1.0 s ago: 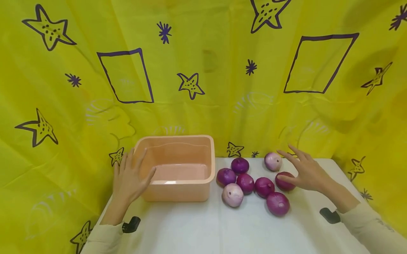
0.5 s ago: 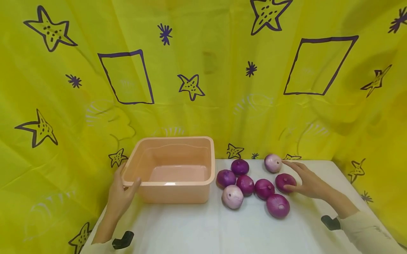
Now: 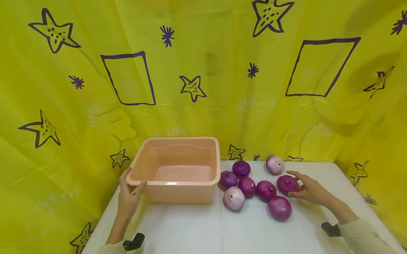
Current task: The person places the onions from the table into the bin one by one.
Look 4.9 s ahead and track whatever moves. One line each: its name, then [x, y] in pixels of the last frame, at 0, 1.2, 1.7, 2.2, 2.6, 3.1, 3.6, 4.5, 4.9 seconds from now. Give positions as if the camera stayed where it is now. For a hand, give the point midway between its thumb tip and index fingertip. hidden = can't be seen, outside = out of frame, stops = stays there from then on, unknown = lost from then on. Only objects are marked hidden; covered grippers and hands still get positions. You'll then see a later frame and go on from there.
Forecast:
purple onion: [287, 185] [287, 185] [290, 170] [289, 147] [288, 142] [257, 134] [211, 132] [178, 143] [190, 170]
right hand: [291, 185] [291, 186] [294, 170] [293, 148] [292, 142] [261, 134] [216, 133] [183, 144] [182, 143]

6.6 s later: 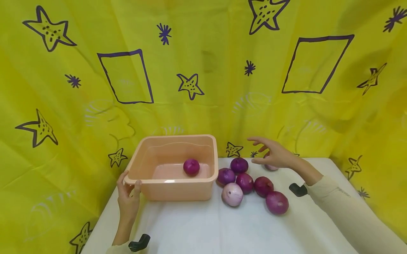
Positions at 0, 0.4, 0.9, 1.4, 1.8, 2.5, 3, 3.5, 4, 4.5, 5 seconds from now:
pale pink and purple onion: [272, 167] [272, 167] [272, 162] [273, 161] [273, 161] [273, 153] [274, 137] [272, 135] [248, 130] [215, 130] [186, 135]
right hand: [253, 151] [269, 157] [273, 162] [274, 161] [274, 162] [275, 153] [277, 138] [275, 135] [250, 131] [217, 131] [187, 136]

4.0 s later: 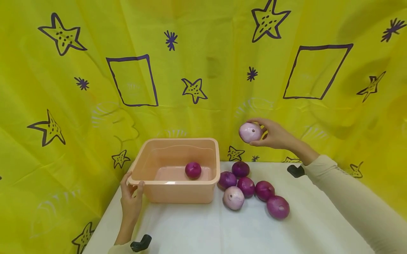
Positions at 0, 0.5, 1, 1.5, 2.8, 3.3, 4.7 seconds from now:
pale pink and purple onion: [250, 133] [218, 133] [190, 138] [177, 144] [165, 178] stops
right hand: [252, 134] [219, 134] [190, 139] [177, 145] [182, 145] [195, 143] [280, 176]

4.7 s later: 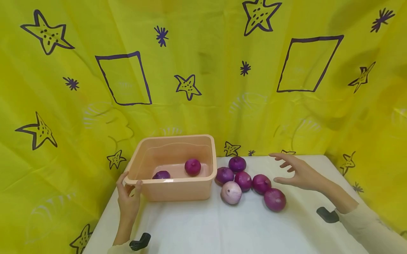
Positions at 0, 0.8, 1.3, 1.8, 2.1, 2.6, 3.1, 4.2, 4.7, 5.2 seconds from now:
large purple onion: [275, 200] [275, 198] [274, 198] [275, 199] [277, 186] [274, 155] [271, 138] [245, 130] [220, 129] [198, 132]
right hand: [275, 169] [277, 199] [277, 199] [277, 199] [280, 186] [276, 155] [274, 139] [248, 130] [223, 129] [201, 132]

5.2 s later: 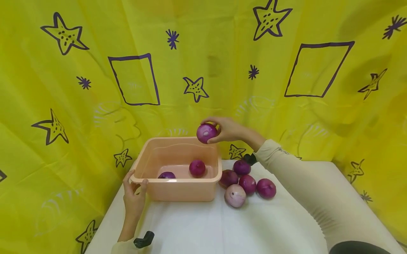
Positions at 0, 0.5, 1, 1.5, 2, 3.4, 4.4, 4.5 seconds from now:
large purple onion: [207, 133] [192, 140] [186, 144] [183, 173] stops
right hand: [208, 134] [192, 141] [186, 146] [186, 146] [192, 143] [256, 153] [270, 188] [270, 189]

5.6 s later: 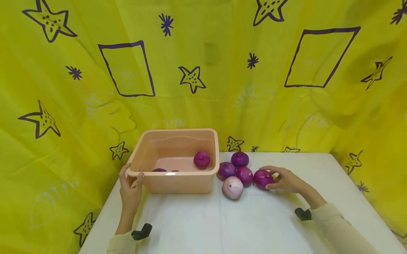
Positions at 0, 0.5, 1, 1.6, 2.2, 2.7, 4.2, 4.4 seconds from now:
dark purple onion: [263, 179] [265, 181] [272, 173] [281, 137] [279, 127] [273, 124] [182, 129] [180, 130]
right hand: [267, 179] [266, 180] [272, 171] [282, 137] [281, 127] [274, 125] [184, 129] [182, 131]

